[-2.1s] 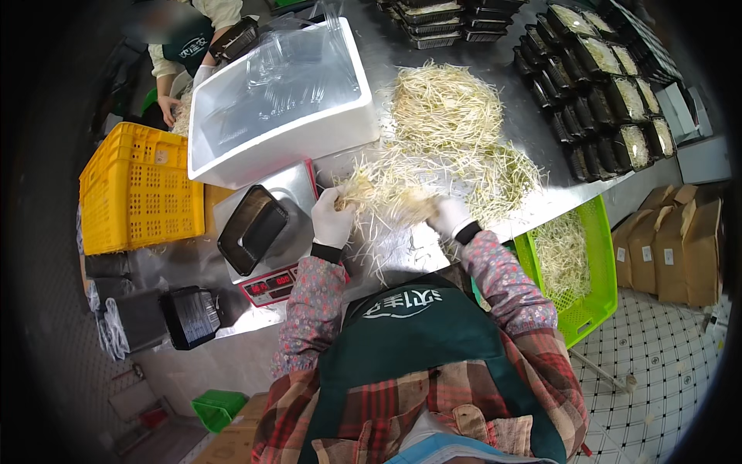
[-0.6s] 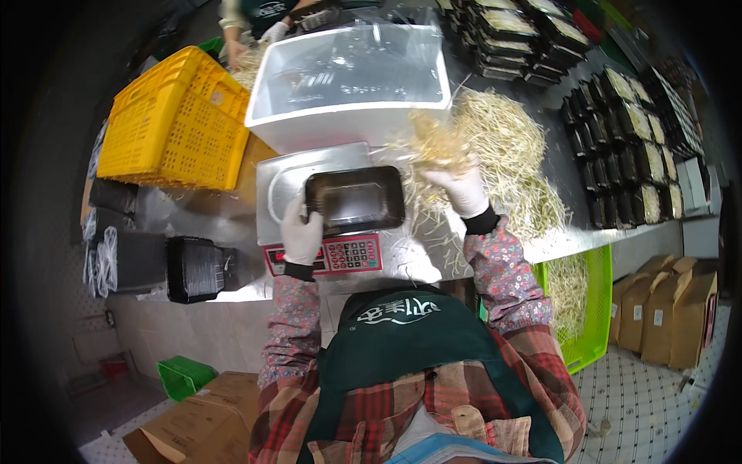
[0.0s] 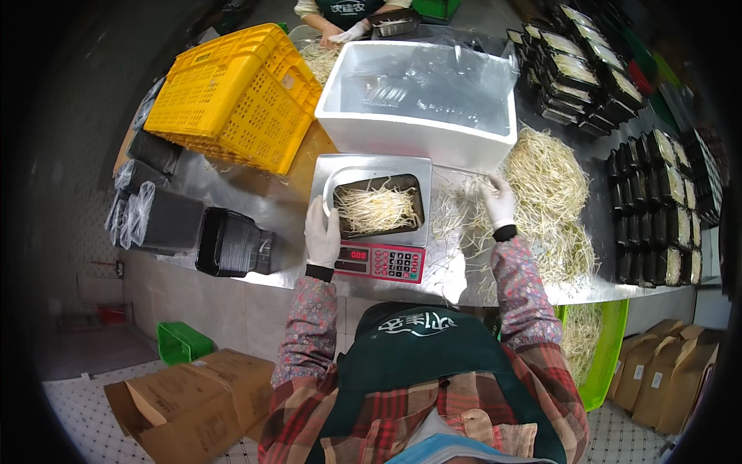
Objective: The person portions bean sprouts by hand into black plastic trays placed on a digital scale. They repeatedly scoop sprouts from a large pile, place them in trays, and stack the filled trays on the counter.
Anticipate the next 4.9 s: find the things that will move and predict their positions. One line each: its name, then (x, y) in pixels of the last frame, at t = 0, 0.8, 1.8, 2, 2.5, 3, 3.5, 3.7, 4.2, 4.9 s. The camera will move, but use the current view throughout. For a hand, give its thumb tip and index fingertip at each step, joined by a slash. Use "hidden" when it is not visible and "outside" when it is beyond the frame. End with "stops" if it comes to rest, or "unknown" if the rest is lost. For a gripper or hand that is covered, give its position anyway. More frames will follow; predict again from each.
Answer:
bunch of bean sprouts: hidden hidden hidden hidden (550, 243) (540, 243) (511, 242) (509, 238) (474, 243) (485, 246)
left hand: (334, 211)/(318, 197) (362, 214)/(358, 188) (461, 294)/(481, 250) (488, 270)/(516, 230) (528, 232)/(544, 220) (521, 246)/(540, 228) (484, 245)/(492, 229) (479, 244)/(481, 231) (453, 241)/(451, 228) (454, 269)/(475, 229)
right hand: (481, 185)/(490, 173) (413, 203)/(417, 177) (474, 286)/(489, 251) (519, 288)/(551, 262) (567, 256)/(580, 243) (537, 264)/(557, 232) (525, 256)/(541, 223) (533, 242)/(538, 233) (502, 247)/(506, 236) (483, 278)/(510, 237)

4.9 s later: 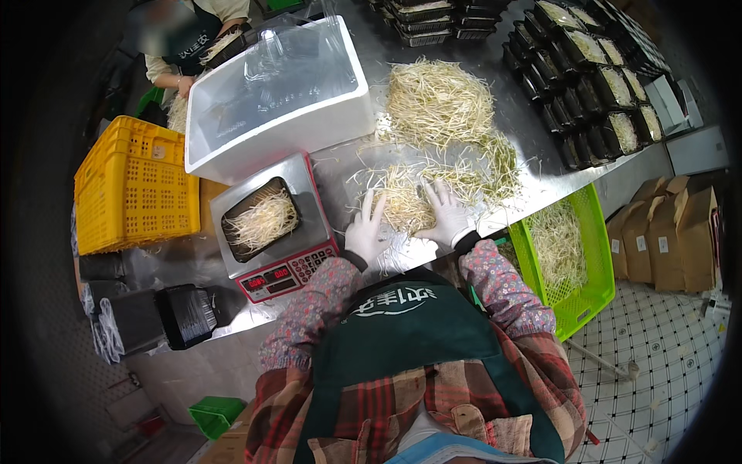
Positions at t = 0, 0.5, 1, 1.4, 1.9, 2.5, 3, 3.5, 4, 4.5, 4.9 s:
bunch of bean sprouts: (405, 204) (411, 199) (399, 210) (416, 199) (399, 206) (381, 183) (261, 219) (269, 221) hidden hidden hidden
left hand: (385, 241)/(384, 194) (379, 231)/(381, 217) (389, 239)/(380, 188) (376, 225)/(381, 216) (384, 235)/(373, 209) (247, 258)/(236, 244) (230, 230)/(222, 218) (262, 235)/(248, 217) (259, 230)/(253, 213) (361, 247)/(363, 231) (375, 231)/(375, 214)
right hand: (419, 236)/(428, 183) (440, 193)/(440, 184) (418, 236)/(414, 191) (445, 194)/(447, 187) (410, 228)/(419, 183) (375, 181)/(372, 170) (273, 213)/(261, 188) (281, 208)/(271, 200) (387, 188)/(385, 169) (378, 248)/(372, 224) (474, 143)/(479, 118)

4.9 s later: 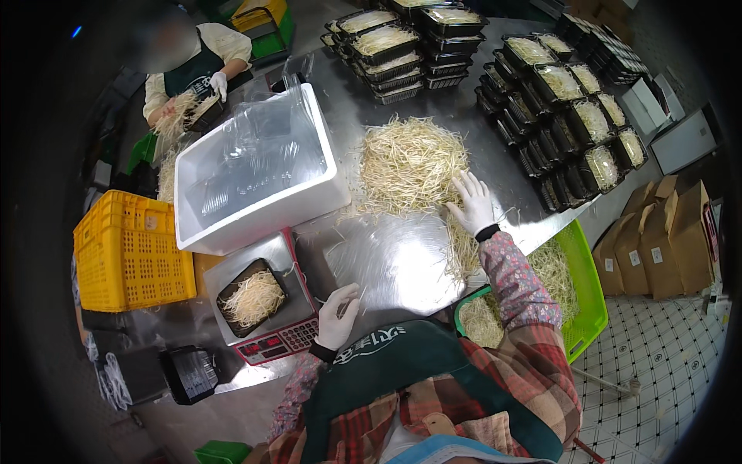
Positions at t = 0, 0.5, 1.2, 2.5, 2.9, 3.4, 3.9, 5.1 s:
bunch of bean sprouts: hidden hidden (410, 217) (412, 216) (408, 223) (388, 238) (375, 232) (380, 247)
left hand: (356, 304)/(355, 288) (381, 240)/(375, 215) (385, 268)/(391, 241) (382, 237)/(386, 224) (384, 257)/(376, 229) (369, 276)/(360, 243) (334, 268)/(327, 257) (377, 256)/(360, 247)
right hand: (450, 204)/(454, 178) (431, 232)/(423, 207) (438, 262)/(428, 234) (447, 211)/(437, 194) (446, 227)/(438, 207) (429, 248)/(401, 200) (404, 229)/(405, 213) (388, 257)/(395, 234)

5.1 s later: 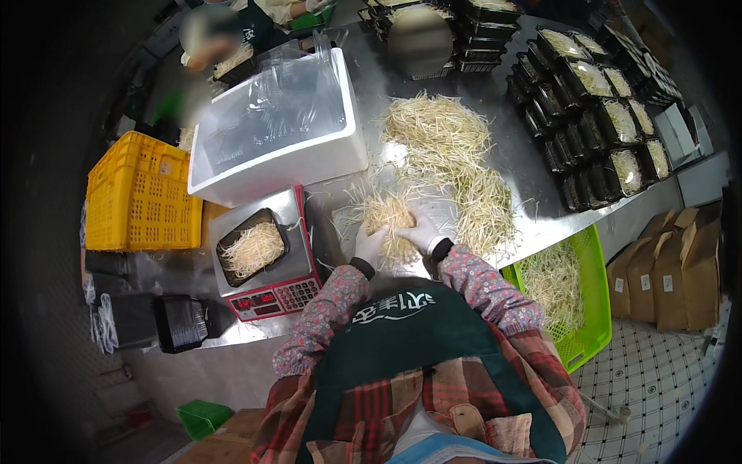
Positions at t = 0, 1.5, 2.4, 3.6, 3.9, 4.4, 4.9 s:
bunch of bean sprouts: (388, 218) (413, 233) (413, 233) (411, 205) (405, 203) (406, 192) (380, 220)
left hand: (384, 227)/(369, 217) (407, 171)/(413, 155) (397, 209)/(400, 189) (387, 195)/(384, 163) (373, 201)/(366, 167) (386, 185)/(385, 172) (346, 216)/(347, 199)
right hand: (396, 230)/(406, 208) (433, 180)/(432, 159) (441, 206)/(437, 185) (456, 167)/(458, 146) (455, 158)/(463, 145) (429, 176)/(428, 163) (415, 228)/(420, 195)

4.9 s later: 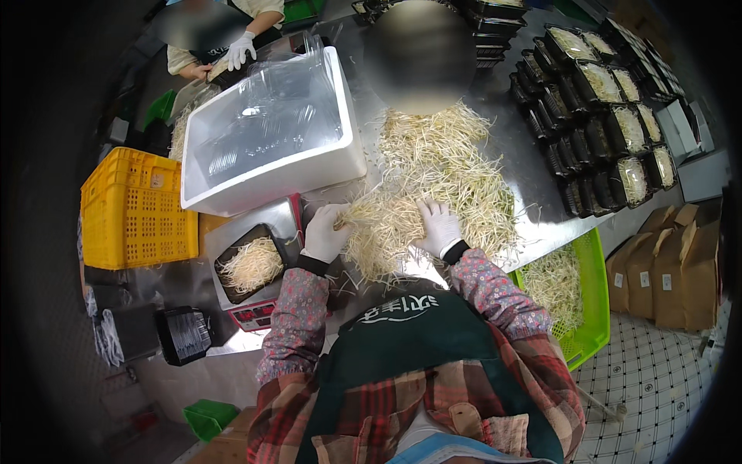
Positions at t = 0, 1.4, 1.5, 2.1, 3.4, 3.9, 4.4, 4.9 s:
bunch of bean sprouts: (383, 230) (395, 233) (396, 235) (378, 240) (371, 249) (375, 249) (388, 243) (387, 241)
left hand: (348, 225)/(348, 208) (378, 247)/(380, 235) (376, 248)/(377, 237) (347, 263)/(348, 255) (352, 269)/(347, 256) (351, 264)/(345, 254) (352, 258)/(346, 252) (381, 263)/(386, 256)
right hand: (418, 234)/(423, 201) (421, 235)/(421, 219) (426, 234)/(429, 219) (423, 227)/(443, 203) (396, 249)/(400, 229) (410, 238)/(420, 216) (442, 220)/(465, 206) (395, 235)/(403, 206)

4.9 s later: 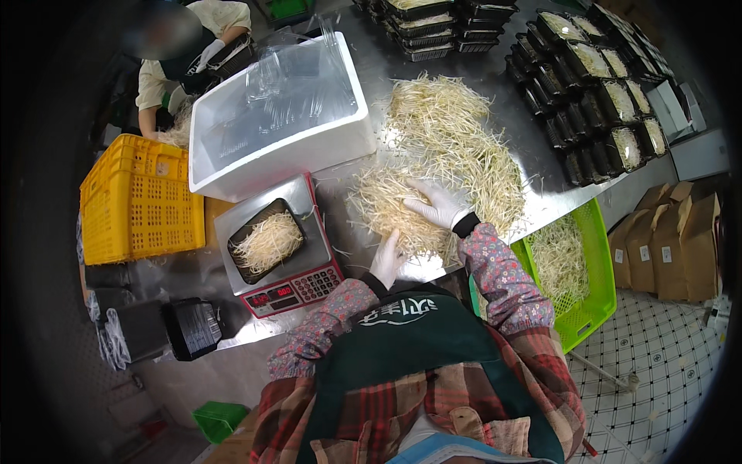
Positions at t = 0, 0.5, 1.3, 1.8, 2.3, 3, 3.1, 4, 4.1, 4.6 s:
bunch of bean sprouts: (402, 212) (402, 208) (396, 224) (413, 223) (399, 224) (387, 230) (388, 229) (266, 237) (266, 239) (271, 241)
left hand: (396, 236)/(399, 230) (391, 234)/(391, 189) (392, 256)/(390, 217) (382, 228)/(384, 217) (371, 245)/(367, 226) (334, 286)/(328, 274) (303, 285)/(294, 274) (270, 242)/(244, 221) (264, 245)/(228, 225) (294, 251)/(266, 220)
right hand: (410, 206)/(415, 179) (419, 237)/(417, 185) (417, 233)/(410, 185) (453, 206)/(449, 187) (418, 213)/(419, 177) (403, 233)/(397, 207) (403, 224)/(397, 199) (281, 253)/(259, 216) (286, 245)/(260, 205) (276, 235)/(269, 207)

